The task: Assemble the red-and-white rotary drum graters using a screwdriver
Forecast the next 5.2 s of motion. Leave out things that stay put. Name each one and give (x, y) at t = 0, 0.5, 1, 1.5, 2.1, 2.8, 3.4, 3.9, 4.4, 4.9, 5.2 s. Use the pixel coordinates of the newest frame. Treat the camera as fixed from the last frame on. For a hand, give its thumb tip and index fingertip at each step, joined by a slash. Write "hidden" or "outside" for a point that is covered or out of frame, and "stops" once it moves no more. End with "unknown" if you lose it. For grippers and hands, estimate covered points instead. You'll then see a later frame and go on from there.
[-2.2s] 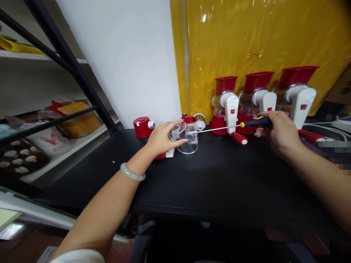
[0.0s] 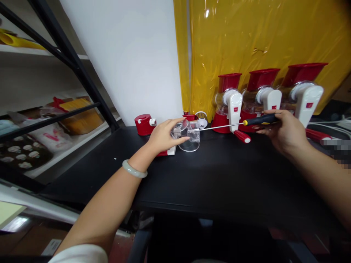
right hand: (273, 118)/(267, 113) (273, 111)/(266, 115) (274, 114)/(267, 111) (281, 116)/(271, 114) (277, 106)/(269, 116) (273, 114)/(268, 113) (280, 115)/(267, 114) (271, 112)/(270, 119) (272, 107)/(273, 121) (271, 113)/(265, 113) (276, 110)/(264, 117)

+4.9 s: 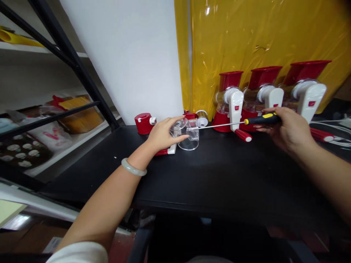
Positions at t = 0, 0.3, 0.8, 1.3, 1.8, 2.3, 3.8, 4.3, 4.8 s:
right hand: (274, 110)/(268, 111) (279, 107)/(267, 115) (269, 110)/(265, 109) (268, 114)/(268, 110) (269, 109)/(268, 111) (267, 113)/(266, 114) (266, 109)/(266, 113) (276, 114)/(267, 113) (279, 106)/(266, 112)

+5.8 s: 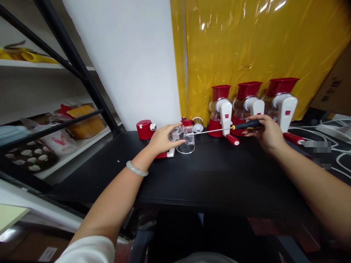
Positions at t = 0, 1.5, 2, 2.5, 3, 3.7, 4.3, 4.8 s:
right hand: (257, 122)/(251, 118) (253, 117)/(251, 118) (253, 117)/(251, 118) (252, 117)/(251, 118) (257, 119)/(250, 119) (259, 115)/(250, 120) (258, 113)/(252, 119) (256, 122)/(252, 118)

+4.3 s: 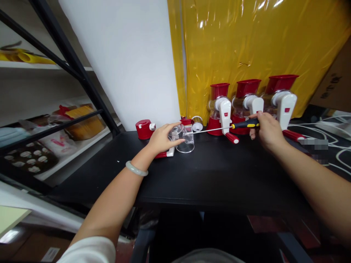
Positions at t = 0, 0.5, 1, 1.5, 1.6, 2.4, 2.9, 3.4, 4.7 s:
right hand: (257, 111)/(251, 117) (255, 120)/(251, 116) (257, 112)/(251, 117) (254, 114)/(250, 117) (257, 113)/(248, 118) (260, 115)/(248, 118) (255, 113)/(248, 118) (255, 122)/(250, 117) (252, 118)/(249, 117)

